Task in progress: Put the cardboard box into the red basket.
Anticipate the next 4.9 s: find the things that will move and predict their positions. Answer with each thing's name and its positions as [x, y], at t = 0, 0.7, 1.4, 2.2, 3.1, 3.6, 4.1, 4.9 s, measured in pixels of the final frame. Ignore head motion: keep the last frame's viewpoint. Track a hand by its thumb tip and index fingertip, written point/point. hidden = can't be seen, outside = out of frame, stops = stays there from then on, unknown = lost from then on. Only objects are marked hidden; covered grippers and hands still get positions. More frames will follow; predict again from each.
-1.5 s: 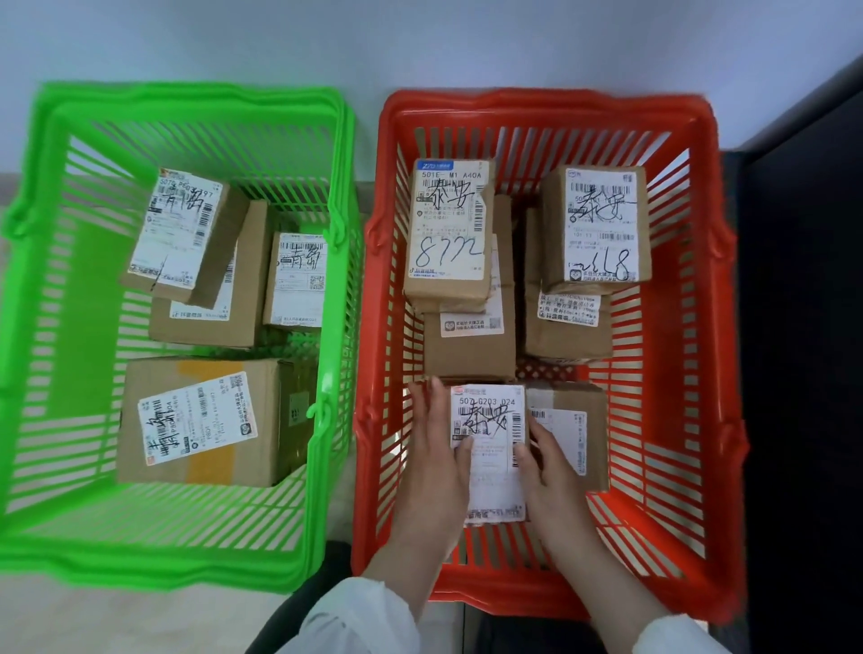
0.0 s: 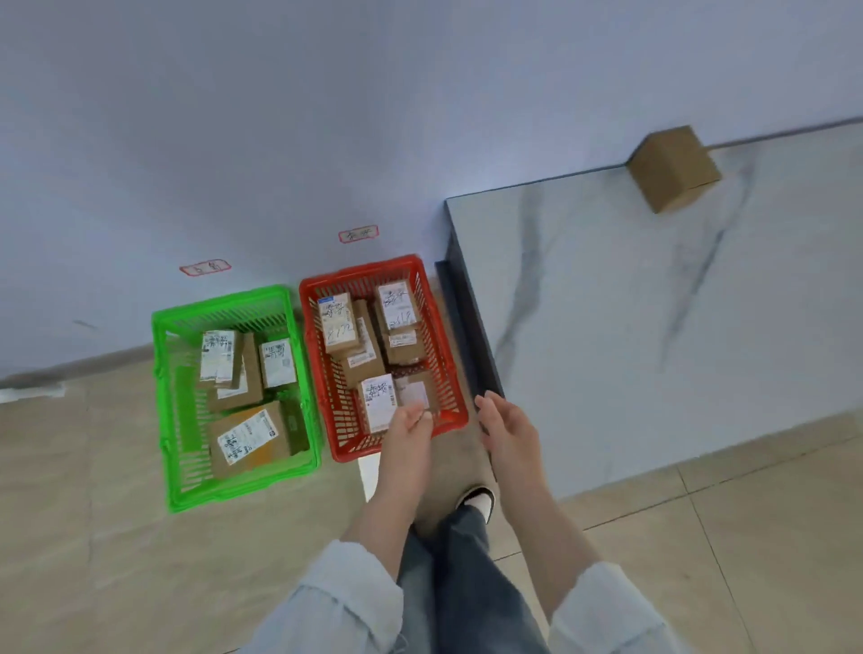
brown cardboard box with barcode and QR label: [673, 169] [673, 169] [673, 169] [673, 169] [819, 105] outside outside outside
left hand: [427, 410]/[435, 401] outside outside [702, 162]/[661, 172] outside/[761, 128] outside outside outside
right hand: [480, 398]/[476, 392] outside outside [755, 152]/[739, 160] [838, 145]/[857, 106] outside outside outside

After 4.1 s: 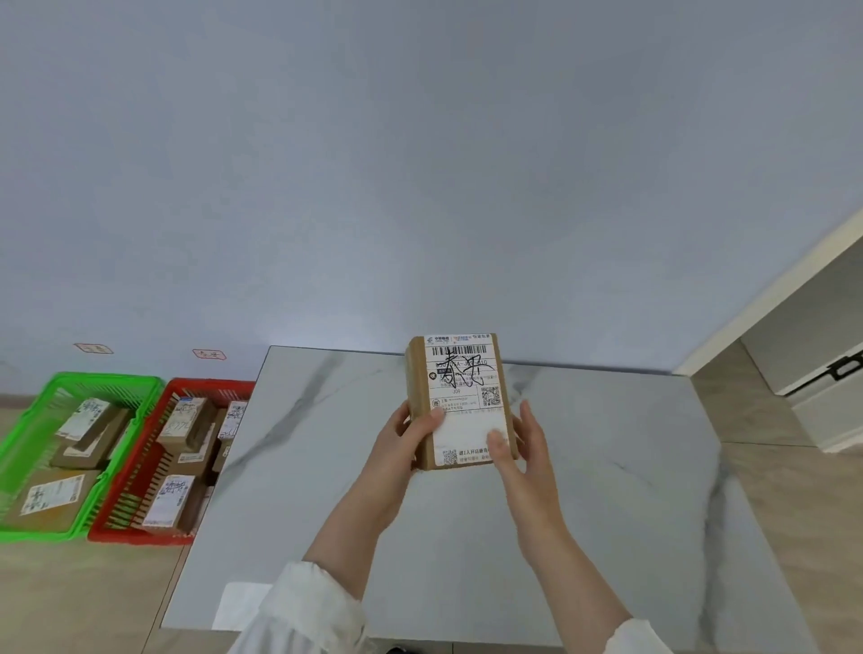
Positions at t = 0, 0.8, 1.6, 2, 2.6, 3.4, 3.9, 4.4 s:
brown cardboard box with barcode and QR label: [458, 401] [571, 466] [533, 486] [314, 566] outside [22, 426] [174, 455] [213, 498]
left hand: [446, 416]/[446, 399] [560, 477]/[515, 441] [518, 503]/[481, 467] [283, 637]/[268, 570] outside outside [157, 459]/[167, 450] [200, 503]/[200, 497]
right hand: [476, 430]/[509, 395] [602, 503]/[603, 461] [564, 523]/[562, 483] [348, 594]/[360, 535] outside [18, 443]/[62, 427] [175, 465]/[202, 454] [213, 511]/[237, 492]

